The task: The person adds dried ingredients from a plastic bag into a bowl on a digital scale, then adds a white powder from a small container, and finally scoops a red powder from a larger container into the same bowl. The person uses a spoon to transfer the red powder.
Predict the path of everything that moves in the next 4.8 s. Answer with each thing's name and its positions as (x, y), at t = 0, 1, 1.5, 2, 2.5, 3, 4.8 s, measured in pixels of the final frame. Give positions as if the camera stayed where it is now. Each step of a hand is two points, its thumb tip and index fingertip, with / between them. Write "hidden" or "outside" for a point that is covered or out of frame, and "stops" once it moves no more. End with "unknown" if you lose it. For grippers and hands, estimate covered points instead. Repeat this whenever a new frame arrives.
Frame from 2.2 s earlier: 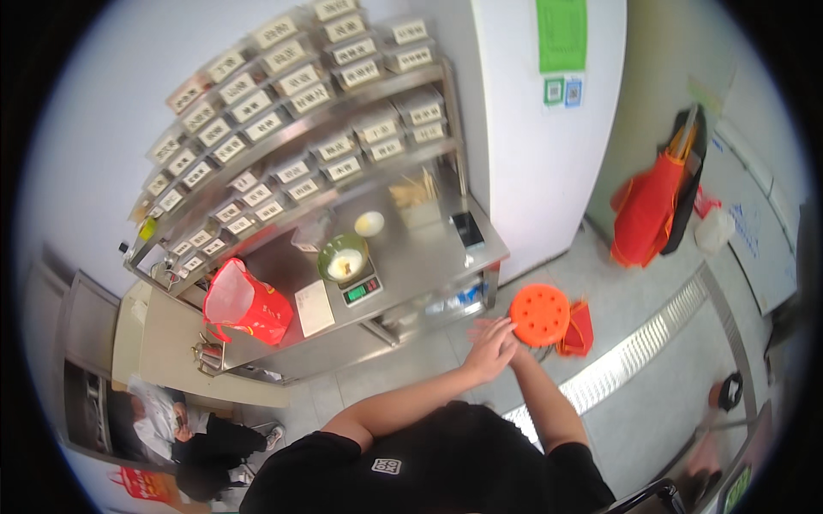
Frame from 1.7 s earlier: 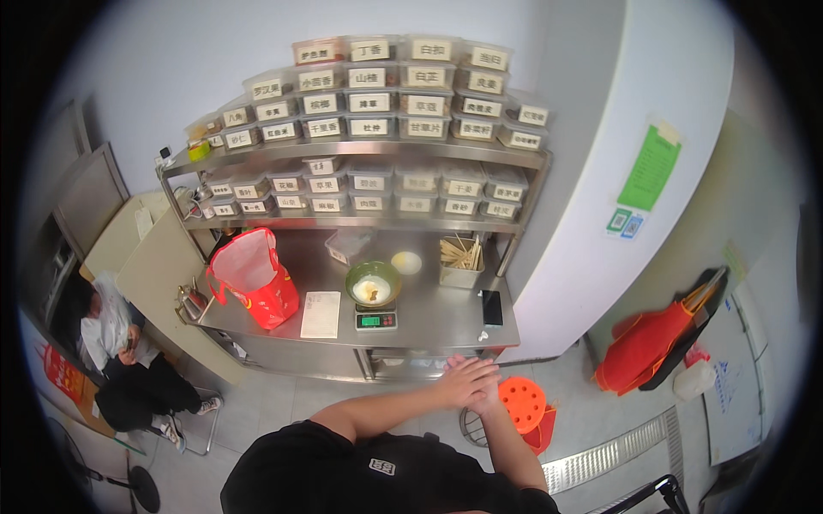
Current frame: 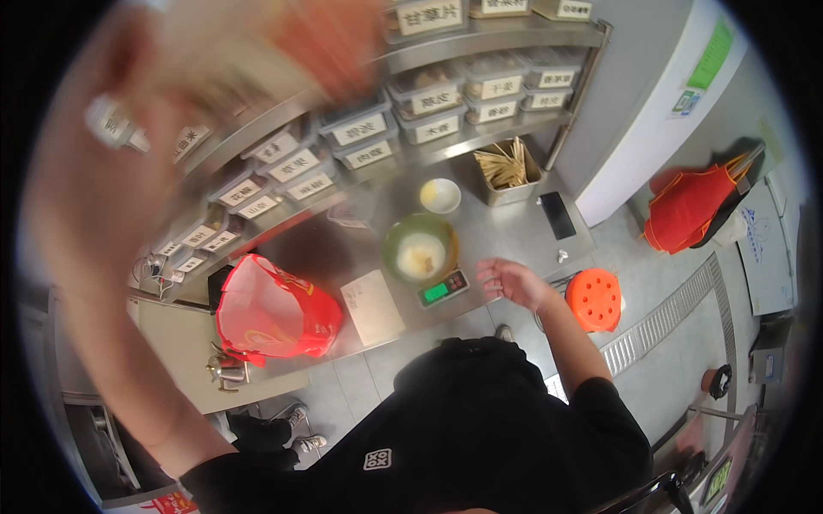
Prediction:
clear plastic container of red powder: (264, 51) (507, 268) (504, 265) (508, 262) (527, 255) (517, 255) (480, 270)
translucent plastic container lid: hidden (535, 250) (525, 251) (525, 250) (490, 260) (481, 260) (510, 253)
left hand: (151, 86)/(149, 42) (528, 309)/(522, 296) (523, 301)/(516, 295) (528, 300)/(515, 290) (479, 296)/(473, 300) (493, 269)/(489, 266) (486, 298)/(468, 271)
right hand: (499, 266)/(480, 265) (523, 294)/(523, 302) (519, 296)/(512, 301) (525, 292)/(525, 298) (558, 270)/(560, 276) (555, 273)/(562, 277) (511, 259)/(507, 255)

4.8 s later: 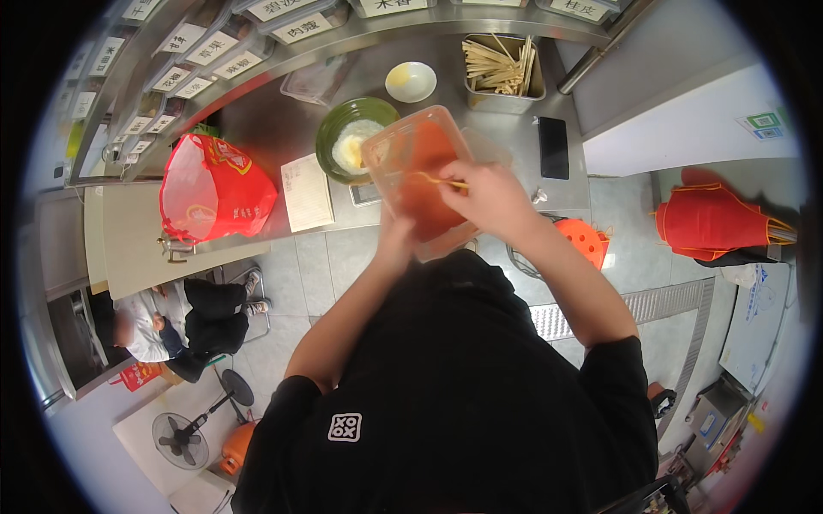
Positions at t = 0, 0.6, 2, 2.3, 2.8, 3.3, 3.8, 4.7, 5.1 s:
clear plastic container of red powder: (422, 182) (278, 239) (284, 182) (282, 184) (276, 188) (264, 192) (267, 193) (261, 197) (274, 185)
small yellow spoon: (440, 181) (259, 202) stops
green bowl with white powder: (352, 140) (352, 140) (352, 140) (352, 140) (362, 141) (356, 134) (360, 138) (428, 152) (483, 170)
left hand: (412, 220)/(406, 180) (267, 270)/(277, 245) (266, 217)/(281, 188) (265, 218)/(280, 190) (259, 221)/(275, 192) (247, 228)/(264, 195) (249, 228)/(266, 196) (246, 232)/(262, 199) (255, 220)/(274, 190)
right hand: (447, 185)/(449, 177) (398, 184)/(419, 179) (430, 202)/(434, 214) (432, 201)/(436, 212) (397, 157)/(398, 165) (398, 152)/(397, 163) (398, 155)/(394, 165) (458, 180)/(451, 187) (497, 202)/(489, 204)

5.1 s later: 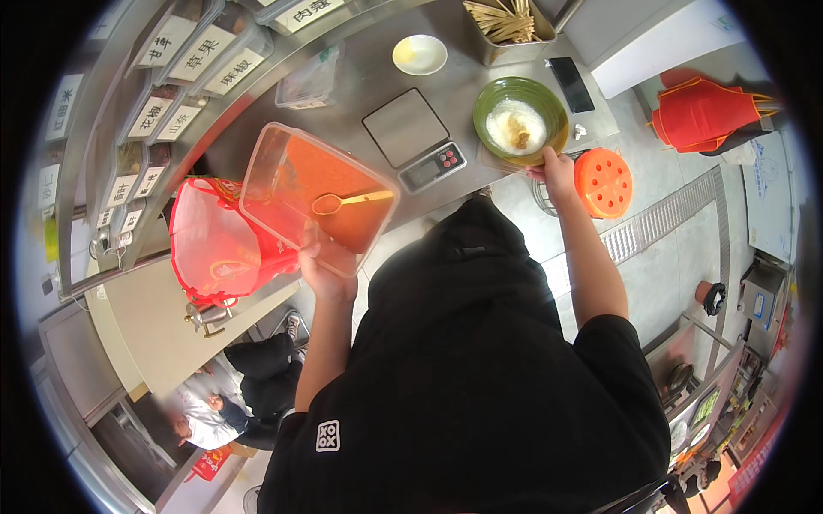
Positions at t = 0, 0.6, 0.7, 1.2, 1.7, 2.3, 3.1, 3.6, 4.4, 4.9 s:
right hand: (544, 148)/(534, 154) (536, 153)/(518, 162) (497, 169)/(494, 177) (443, 161)/(468, 154) (441, 158)/(466, 158) (442, 170)/(457, 167) (446, 167)/(458, 167) (442, 173)/(460, 167) stops

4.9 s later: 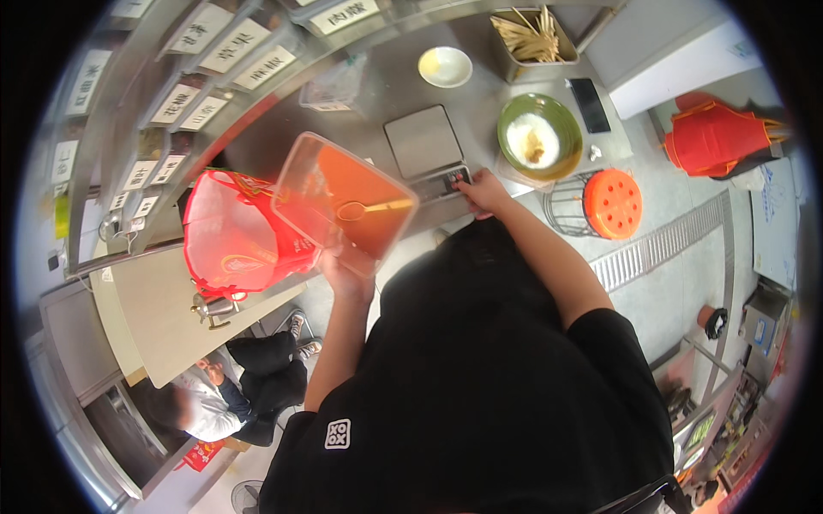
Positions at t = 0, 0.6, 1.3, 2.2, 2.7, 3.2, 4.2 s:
clear plastic container of red powder: (345, 203) (352, 197) (346, 202) (365, 194) (403, 181) (414, 176) (409, 168)
small yellow spoon: (374, 208) (374, 208) (374, 208) (374, 208) (424, 206) (419, 200) (428, 162)
left hand: (337, 245)/(342, 210) (350, 242)/(351, 210) (347, 247)/(339, 229) (362, 235)/(359, 205) (399, 225)/(391, 196) (405, 215)/(387, 190) (403, 212)/(381, 179)
right hand: (453, 183)/(474, 180) (457, 186)/(473, 184) (471, 170)/(471, 164) (446, 196)/(445, 196) (462, 212)/(464, 214) (457, 198)/(458, 201) (461, 170)/(464, 166)

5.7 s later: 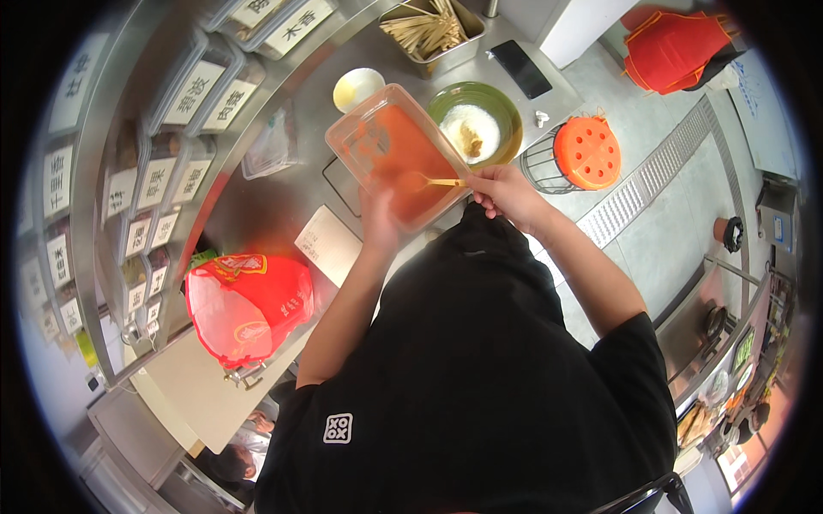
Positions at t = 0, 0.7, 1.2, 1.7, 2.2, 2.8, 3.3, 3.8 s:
clear plastic container of red powder: (397, 154) (376, 163) (379, 165) (387, 164) stops
small yellow spoon: (435, 181) (494, 133) (491, 129) (435, 170) (424, 189) (421, 203) (468, 148) (487, 132)
left hand: (387, 190)/(378, 165) (366, 196)/(359, 171) (369, 199)/(361, 172) (376, 200)/(365, 174) (380, 202)/(367, 177) (385, 196)/(372, 176) (377, 193)/(368, 174) (377, 194)/(367, 175)
right hand: (467, 178)/(470, 191) (520, 144)/(516, 151) (517, 147)/(518, 142) (467, 176)/(464, 182) (447, 190)/(448, 193) (447, 197)/(444, 205) (502, 156)/(497, 164) (511, 153)/(513, 148)

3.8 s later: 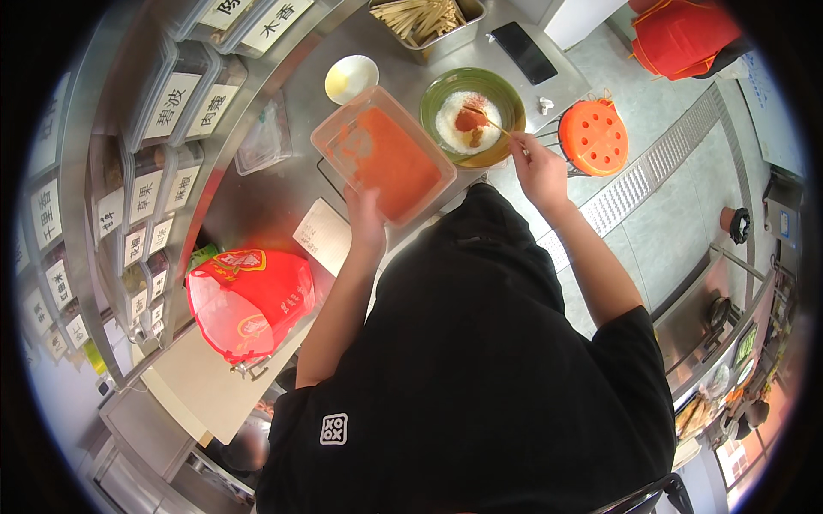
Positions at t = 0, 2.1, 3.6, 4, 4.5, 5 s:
clear plastic container of red powder: (383, 155) (384, 174) (311, 251) (309, 251) (314, 237) (352, 205)
small yellow spoon: (487, 121) (397, 183) (314, 263) stops
green bowl with white powder: (472, 117) (472, 117) (353, 171) (336, 191) (353, 179) (353, 179)
left hand: (373, 188)/(362, 167) (380, 210)/(373, 178) (315, 287)/(315, 261) (313, 286)/(312, 257) (316, 275)/(319, 242) (346, 252)/(347, 213)
right hand: (513, 144)/(515, 138) (424, 177)/(422, 185) (418, 154)/(414, 164) (396, 165)/(397, 176) (455, 164)/(458, 183) (521, 155)/(513, 155)

